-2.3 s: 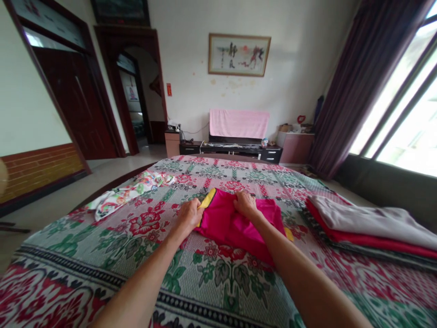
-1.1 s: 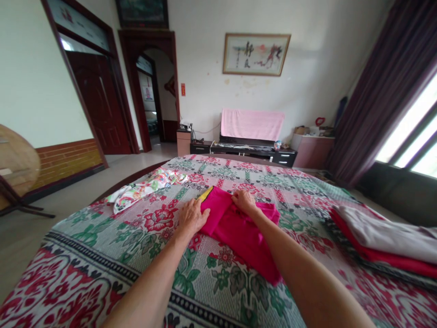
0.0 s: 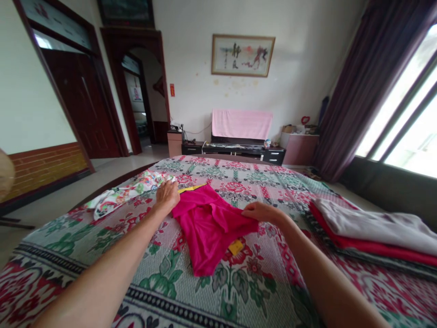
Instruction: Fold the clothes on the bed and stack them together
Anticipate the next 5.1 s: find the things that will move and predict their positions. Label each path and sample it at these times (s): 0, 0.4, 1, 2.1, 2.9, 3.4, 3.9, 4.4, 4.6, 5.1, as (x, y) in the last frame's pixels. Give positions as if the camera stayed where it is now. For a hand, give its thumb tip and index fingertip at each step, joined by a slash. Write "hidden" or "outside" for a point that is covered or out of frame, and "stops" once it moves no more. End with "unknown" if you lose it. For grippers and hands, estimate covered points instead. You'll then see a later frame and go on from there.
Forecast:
magenta shirt with yellow trim: (210, 224) (212, 225) (214, 223) (203, 204) (209, 211) (214, 215) stops
left hand: (176, 191)/(178, 187) (202, 212)/(211, 203) (187, 222)/(204, 217) (190, 204)/(193, 205) unknown
right hand: (245, 214)/(246, 219) (247, 211)/(245, 213) (259, 213)/(249, 207) (230, 192)/(227, 195) unknown

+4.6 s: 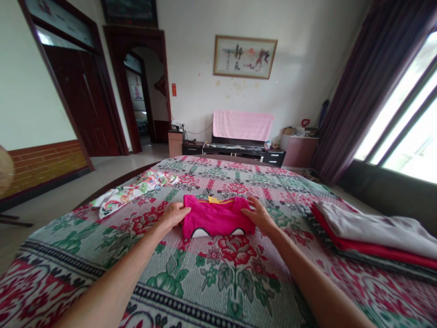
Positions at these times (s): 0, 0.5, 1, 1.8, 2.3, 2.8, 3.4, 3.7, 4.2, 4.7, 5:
left hand: (192, 209)/(187, 215) (189, 210)/(185, 215) (188, 210)/(185, 208) (203, 216)/(208, 212) (203, 214)/(206, 215) (202, 210)/(205, 209) (193, 209)/(197, 206) (192, 208)/(194, 203) (188, 207)/(189, 202) (189, 208)/(187, 208) (189, 208)/(187, 210)
right hand: (243, 209)/(245, 198) (245, 206)/(244, 196) (214, 202)/(215, 199) (215, 202)/(214, 197) (215, 202)/(210, 203) unknown

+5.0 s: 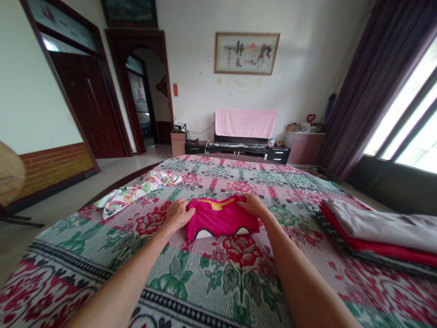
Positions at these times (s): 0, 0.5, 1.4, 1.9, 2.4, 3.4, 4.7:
magenta shirt with yellow trim: (221, 219) (221, 216) (219, 216) (219, 216) (246, 217) (416, 217) (398, 228)
left hand: (192, 208)/(190, 210) (192, 207)/(190, 207) (195, 203)/(193, 194) (194, 204)/(195, 196) (218, 203)/(216, 193) (356, 195)/(346, 185) (206, 215)/(206, 213)
right hand: (239, 202)/(240, 204) (238, 195)/(237, 196) (236, 197)/(237, 198) (240, 199)/(238, 196) (277, 195)/(271, 188) unknown

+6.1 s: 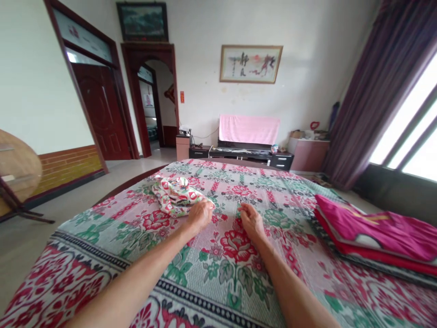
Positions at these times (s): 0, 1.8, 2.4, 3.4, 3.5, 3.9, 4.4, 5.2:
white garment with colorful print: (179, 195) (210, 211) (212, 211) (208, 203) (213, 203) (216, 208) (213, 214) (220, 216)
left hand: (209, 209)/(212, 212) (190, 197)/(186, 191) (190, 204)/(186, 209) unknown
right hand: (242, 211)/(239, 205) (242, 206)/(243, 205) (248, 208)/(248, 201) (255, 201)/(256, 195) (263, 198)/(265, 192) (260, 200)/(261, 194) (250, 207)/(251, 204) (236, 210)/(234, 209)

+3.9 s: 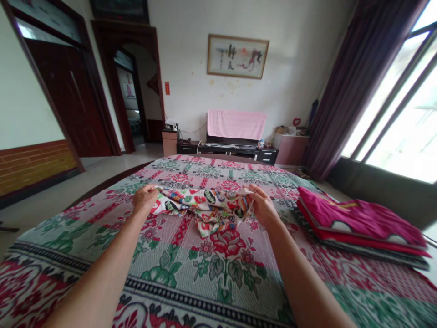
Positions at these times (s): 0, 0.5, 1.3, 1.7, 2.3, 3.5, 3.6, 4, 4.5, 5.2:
white garment with colorful print: (205, 206) (203, 211) (210, 214) (205, 210) (196, 203) (210, 209) (209, 208) (214, 200) (214, 213) (219, 212)
left hand: (158, 191)/(159, 188) (154, 202)/(154, 198) (205, 204)/(205, 209) (188, 192)/(188, 193) (174, 184)/(174, 182) (173, 204)/(173, 198) (170, 203)/(171, 198) (168, 179)/(171, 176) (184, 203)/(181, 207) (187, 209)/(188, 213)
right hand: (249, 195)/(250, 189) (239, 202)/(240, 199) (225, 206)/(224, 205) (234, 205)/(230, 202) (220, 223)/(215, 201) unknown

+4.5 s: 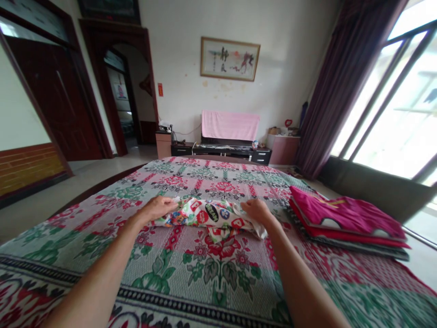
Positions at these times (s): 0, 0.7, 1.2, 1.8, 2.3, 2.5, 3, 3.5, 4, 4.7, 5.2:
white garment with colorful print: (208, 215) (214, 213) (207, 209) (209, 193) (207, 192) (207, 192) (207, 190) (212, 195) stops
left hand: (177, 206)/(175, 210) (181, 211)/(182, 215) (175, 190)/(176, 194) (186, 198)/(188, 195) (181, 209)/(182, 211) (179, 212)/(182, 211) (175, 203)/(179, 202) (174, 202)/(175, 202) (165, 205)/(164, 209) (164, 204)/(165, 200) (189, 213)/(191, 213)
right hand: (240, 206)/(243, 210) (249, 189)/(249, 193) (243, 188)/(243, 193) (243, 200)/(241, 197) (232, 221)/(227, 210) (224, 221)/(222, 210) (242, 202)/(236, 202) (255, 200)/(251, 200) (251, 197)/(252, 201) (254, 208)/(252, 205) (257, 225)/(246, 222)

